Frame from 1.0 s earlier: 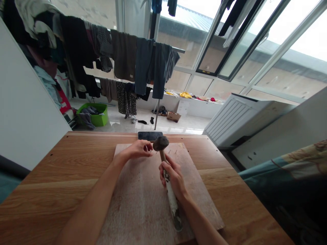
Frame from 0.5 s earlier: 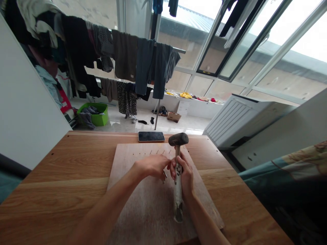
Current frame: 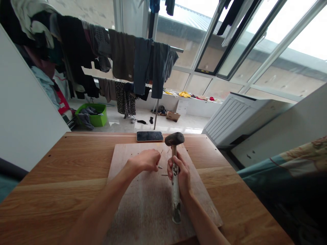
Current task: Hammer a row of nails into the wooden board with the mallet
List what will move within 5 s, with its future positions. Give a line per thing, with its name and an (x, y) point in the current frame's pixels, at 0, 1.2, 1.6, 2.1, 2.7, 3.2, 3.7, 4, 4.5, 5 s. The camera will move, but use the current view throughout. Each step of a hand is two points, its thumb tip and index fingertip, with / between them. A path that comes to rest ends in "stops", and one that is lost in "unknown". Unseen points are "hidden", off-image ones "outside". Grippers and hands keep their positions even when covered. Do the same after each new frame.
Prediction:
mallet with black head and worn white handle: (175, 173) (172, 175) (161, 178) (160, 179) (159, 180) (168, 175) (176, 174) (175, 174) stops
small metal nail: (159, 167) (159, 167) (159, 167) (159, 167) (159, 167) (159, 167) (161, 168) (152, 162) (138, 152) (139, 151)
left hand: (155, 170)/(156, 167) (143, 154)/(145, 154) (144, 154)/(145, 155) (144, 155)/(144, 154) (144, 155)/(143, 155) (146, 152)/(143, 150) (157, 168)/(157, 168) (148, 158)/(148, 159) (134, 152)/(136, 153) (138, 156)/(141, 153)
right hand: (173, 156)/(171, 155) (168, 158)/(166, 159) (155, 164)/(151, 155) (153, 165)/(150, 154) (152, 165)/(148, 154) (163, 160)/(159, 153) (175, 157)/(174, 158) (173, 157)/(172, 159) (172, 158)/(171, 159) (170, 158)/(168, 157)

